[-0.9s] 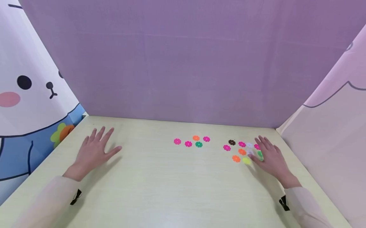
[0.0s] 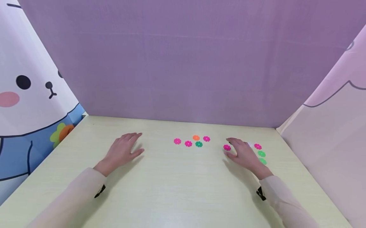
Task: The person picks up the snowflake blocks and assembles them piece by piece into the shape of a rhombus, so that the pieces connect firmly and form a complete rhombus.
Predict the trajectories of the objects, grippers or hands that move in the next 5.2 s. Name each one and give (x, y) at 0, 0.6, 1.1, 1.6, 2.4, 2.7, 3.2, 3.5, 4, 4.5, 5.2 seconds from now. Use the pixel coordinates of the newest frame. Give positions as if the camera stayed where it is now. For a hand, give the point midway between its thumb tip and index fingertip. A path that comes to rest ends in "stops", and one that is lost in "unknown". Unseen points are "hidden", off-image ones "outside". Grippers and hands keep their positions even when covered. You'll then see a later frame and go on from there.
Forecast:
left hand: (141, 142) (156, 143) (168, 140) (173, 139) (176, 139) (177, 139) (178, 140) stops
right hand: (225, 146) (207, 146) (195, 144) (190, 142) (187, 144) (187, 144) (186, 143) (187, 144) (186, 142) stops

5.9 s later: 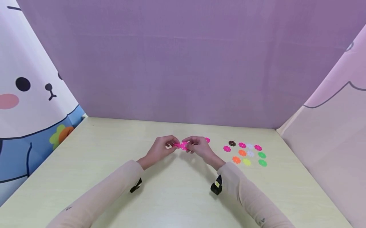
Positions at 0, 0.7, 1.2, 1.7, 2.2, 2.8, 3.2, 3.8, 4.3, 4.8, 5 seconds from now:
pink snowflake block: (184, 146) (183, 146) (182, 147) (181, 147) (181, 147) (177, 148) stops
left hand: (178, 146) (176, 147) (175, 148) (175, 148) (175, 149) (170, 150) unknown
right hand: (184, 144) (182, 145) (181, 145) (180, 146) (182, 144) (197, 143) (199, 144) (197, 145) (199, 144) (195, 143) (192, 143)

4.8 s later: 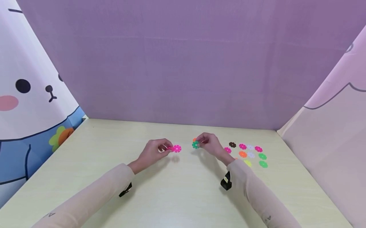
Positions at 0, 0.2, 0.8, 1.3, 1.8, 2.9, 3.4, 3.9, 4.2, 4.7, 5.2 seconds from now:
dark green snowflake block: (196, 145) (192, 145) (186, 146) (185, 147) stops
right hand: (196, 144) (192, 144) (187, 146) (185, 146) (184, 147) (185, 146) (194, 142) (196, 140) stops

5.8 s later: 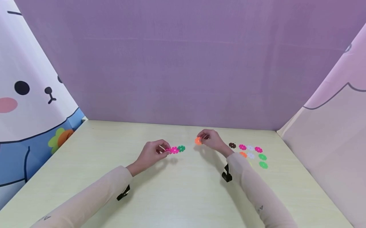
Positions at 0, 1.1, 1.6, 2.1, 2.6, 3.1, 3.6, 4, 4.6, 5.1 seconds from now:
dark green snowflake block: (181, 148) hidden (181, 149) (181, 150) (181, 150) (179, 151) (178, 152) stops
orange snowflake block: (198, 141) (189, 148) (188, 148) (188, 149) (188, 150) (186, 150) (185, 150) (184, 151) stops
right hand: (198, 139) (189, 146) (187, 145) (188, 146) (188, 147) (185, 147) (184, 148) (183, 149) stops

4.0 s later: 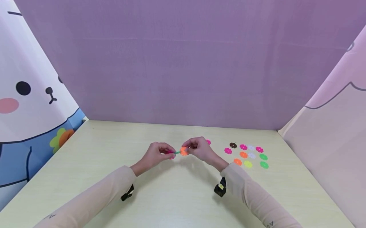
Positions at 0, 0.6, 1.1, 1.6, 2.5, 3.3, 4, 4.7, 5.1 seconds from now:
orange snowflake block: (184, 151) (183, 153) (182, 152) (181, 151) (176, 149) stops
pink snowflake block: (208, 142) (208, 142) (208, 142) (208, 142) (208, 142) (207, 142) (208, 142) (204, 140) (199, 145)
right hand: (184, 149) (183, 151) (182, 150) (190, 147) (209, 143) (206, 144) (208, 142) (205, 140) (200, 145)

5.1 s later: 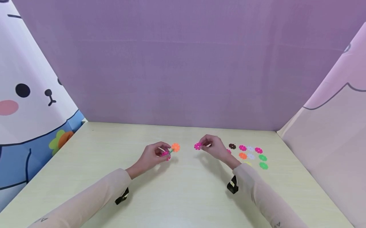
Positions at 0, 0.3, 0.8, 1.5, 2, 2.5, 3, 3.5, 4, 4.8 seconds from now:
pink snowflake block: (163, 155) (164, 154) hidden hidden hidden hidden hidden hidden (163, 166) (162, 167)
pink snowflake block: (198, 146) (191, 148) (186, 148) (184, 148) (183, 149) stops
right hand: (199, 146) (192, 148) (187, 148) (184, 148) (183, 149) stops

